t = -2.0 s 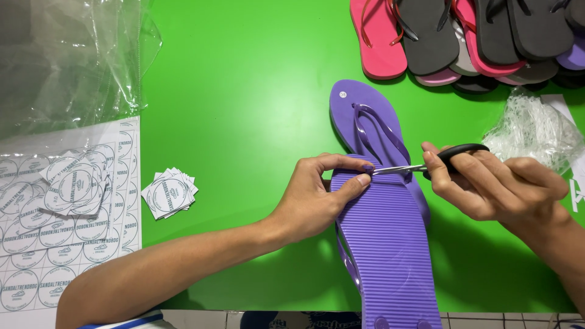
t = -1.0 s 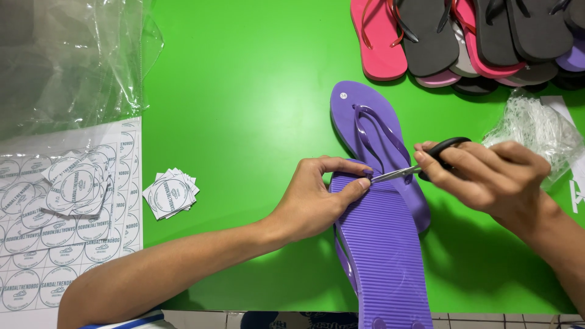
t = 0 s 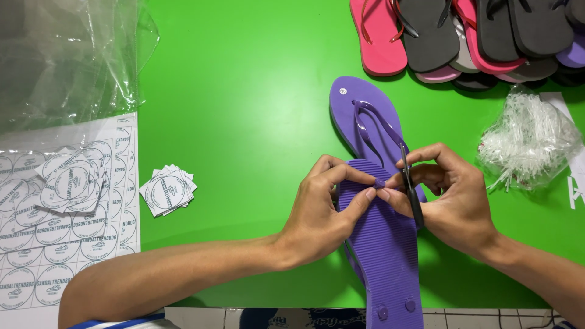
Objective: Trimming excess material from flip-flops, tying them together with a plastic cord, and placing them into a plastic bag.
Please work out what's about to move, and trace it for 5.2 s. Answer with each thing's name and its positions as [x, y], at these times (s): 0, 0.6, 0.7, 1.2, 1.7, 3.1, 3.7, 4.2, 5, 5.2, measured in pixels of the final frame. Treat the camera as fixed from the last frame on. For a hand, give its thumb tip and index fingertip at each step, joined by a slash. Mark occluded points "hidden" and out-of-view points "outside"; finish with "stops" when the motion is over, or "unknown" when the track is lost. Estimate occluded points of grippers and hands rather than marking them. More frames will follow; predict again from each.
purple flip-flop without sticker: [384, 258] [384, 256] [380, 251] [306, 173] [321, 171] [304, 181] [302, 180] [298, 190] [295, 177] [295, 177]
purple flip-flop with size sticker: [377, 146] [377, 146] [377, 146] [377, 146] [377, 146] [377, 146] [377, 146] [377, 157] [379, 159] [378, 168]
black-handled scissors: [409, 186] [410, 183] [420, 173] [409, 189] [411, 186] [450, 139] [438, 152] [436, 157] stops
left hand: [374, 191]/[375, 180] [373, 192]/[375, 180] [369, 182]/[373, 173] [311, 90]/[283, 68] [311, 110]/[312, 74] [304, 131]/[313, 119] [302, 132]/[300, 117] [325, 144]/[331, 108] [353, 194]/[386, 172] [347, 192]/[389, 177]
right hand: [381, 197]/[402, 166] [380, 192]/[403, 166] [391, 185]/[411, 158] [383, 208]/[396, 172] [384, 213]/[395, 172] [454, 154]/[456, 145] [447, 167]/[450, 158] [413, 238]/[400, 191] [394, 296]/[378, 240] [392, 260]/[386, 204]

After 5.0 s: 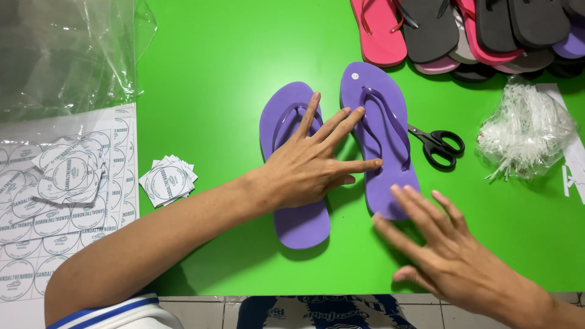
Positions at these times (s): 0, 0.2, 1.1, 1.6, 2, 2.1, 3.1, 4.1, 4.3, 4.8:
purple flip-flop without sticker: [294, 166] [294, 166] [294, 166] [294, 166] [299, 167] [296, 164] [325, 173] [318, 175] stops
thin white plastic cord: hidden hidden hidden [481, 195] [417, 141] [401, 129] [371, 148] [360, 147] [361, 149] [362, 153]
left hand: [352, 182]/[386, 160] [347, 180]/[388, 164] [353, 186]/[382, 165] [346, 169]/[371, 152] [297, 157]/[290, 157] [297, 152]/[288, 159] [332, 141]/[328, 139] [356, 145]/[362, 121] [358, 148]/[362, 116] [360, 152]/[365, 121]
right hand: [394, 281]/[378, 225] [392, 246]/[386, 190] [530, 182]/[524, 173] [552, 202]/[554, 196] [466, 129]/[473, 124] [448, 126]/[451, 120] [398, 142]/[401, 138] [370, 146]/[367, 148] [373, 149]/[381, 142] [371, 151]/[388, 155]

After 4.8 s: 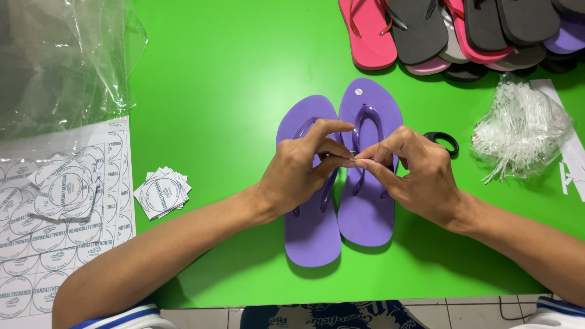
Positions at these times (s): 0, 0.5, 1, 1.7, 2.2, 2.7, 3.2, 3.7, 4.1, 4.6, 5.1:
purple flip-flop without sticker: [310, 183] [305, 187] [305, 187] [311, 186] [311, 186] [311, 186] [311, 186] [302, 181] [302, 189] [298, 192] [298, 192]
purple flip-flop with size sticker: [368, 164] [365, 172] [366, 172] [370, 168] [370, 168] [370, 168] [370, 168] [370, 171] [357, 188] [354, 200] [354, 200]
thin white plastic cord: [353, 160] [356, 162] [355, 161] [356, 153] [353, 154] [353, 160] [353, 161] [329, 173] stops
clear plastic bag: hidden hidden hidden hidden hidden hidden hidden hidden hidden [63, 71] [38, 56]
left hand: [351, 159]/[353, 129] [349, 159]/[357, 156] [352, 158]/[355, 129] [350, 150]/[351, 134] [347, 153]/[347, 123] [349, 162]/[352, 127] [347, 160]/[357, 121] [289, 149]/[309, 130] [318, 161]/[325, 118] [85, 72]/[88, 86] [80, 3]/[76, 38]
right hand: [361, 158]/[378, 161] [366, 157]/[383, 156] [364, 158]/[390, 157] [360, 156]/[362, 148] [357, 154]/[359, 154] [362, 155]/[360, 163] [362, 158]/[360, 157] [382, 144]/[368, 131] [356, 169]/[350, 147] [364, 172]/[356, 145] [367, 167]/[366, 132]

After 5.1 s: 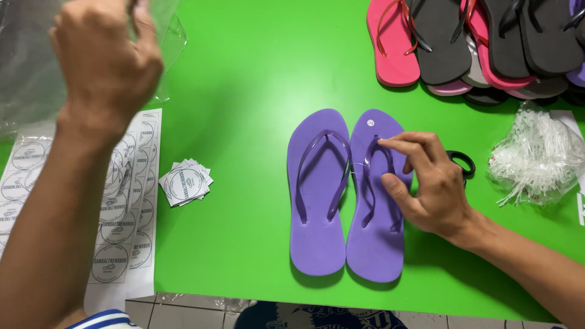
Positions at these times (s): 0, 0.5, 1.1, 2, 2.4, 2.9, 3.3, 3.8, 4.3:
purple flip-flop without sticker: [318, 193] [318, 193] [318, 193] [318, 193] [318, 193] [314, 207] [308, 267] [330, 188] [308, 145]
purple flip-flop with size sticker: [376, 196] [376, 196] [376, 196] [376, 196] [376, 196] [372, 214] [369, 247] [375, 182] [347, 131]
clear plastic bag: [96, 46] [321, 86] [311, 80] [298, 81] [311, 86] [314, 77] [311, 83] [309, 82] [294, 68]
left hand: [139, 2]/[130, 33] [294, 158]/[305, 140] [227, 95]/[242, 80] [289, 171]/[323, 150] [246, 121]/[266, 100] [241, 111]/[289, 66] [262, 120]/[288, 87] [276, 140]/[302, 100] [269, 146]/[314, 107]
right hand: [385, 175]/[386, 142] [475, 27]/[457, 5] [407, 136]/[404, 92] [377, 155]/[367, 128] [368, 162]/[370, 141] [333, 206]/[348, 187] [350, 262]/[343, 252] [352, 159]/[346, 147] [320, 133]/[316, 103]

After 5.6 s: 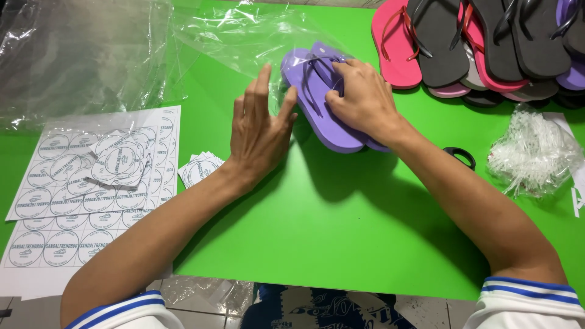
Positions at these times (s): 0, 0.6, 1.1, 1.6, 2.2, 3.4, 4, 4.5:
purple flip-flop without sticker: [320, 102] [323, 99] [308, 108] [297, 92] [297, 89] [297, 85] [303, 69] [300, 67]
purple flip-flop with size sticker: [356, 99] [359, 98] [341, 100] [335, 85] [349, 83] [353, 78] [351, 75] [348, 62]
clear plastic bag: [279, 64] [276, 65] [273, 69] [315, 93] [324, 94] stops
left hand: [286, 109]/[291, 85] [362, 181]/[346, 150] [378, 161]/[344, 148] [378, 224]/[361, 175] [306, 153]/[322, 126] [304, 158]/[314, 137] [257, 140]/[270, 116] [257, 130]/[255, 123]
right hand: [333, 93]/[334, 62] [337, 87]/[333, 61] [321, 96]/[308, 73] [314, 85]/[312, 54] [338, 124]/[333, 90] [331, 128]/[327, 106] [307, 120]/[303, 93] [338, 143]/[343, 129]

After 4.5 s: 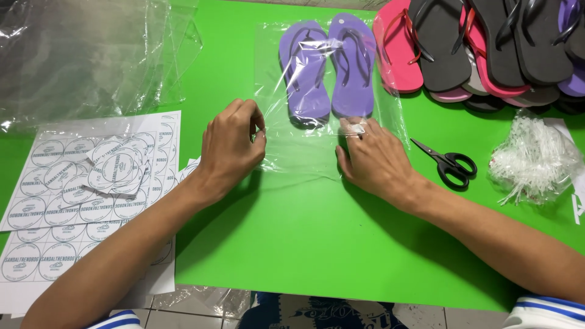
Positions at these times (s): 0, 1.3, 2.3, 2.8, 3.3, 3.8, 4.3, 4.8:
white paper logo label: [201, 179] [201, 179] [201, 179] [201, 179] [202, 181] [240, 165] [326, 195] [354, 206]
left hand: [259, 135]/[257, 129] [254, 154]/[260, 130] [261, 188]/[267, 184] [235, 192]/[249, 157] [194, 182]/[187, 172] [226, 167]/[233, 157] [333, 177]/[338, 160] [318, 201]/[323, 159]
right hand: [341, 149]/[346, 133] [331, 189]/[325, 169] [417, 190]/[396, 178] [420, 191]/[409, 182] [413, 195]/[404, 186] [389, 199]/[390, 174] [358, 186]/[352, 183] [370, 217]/[360, 212]

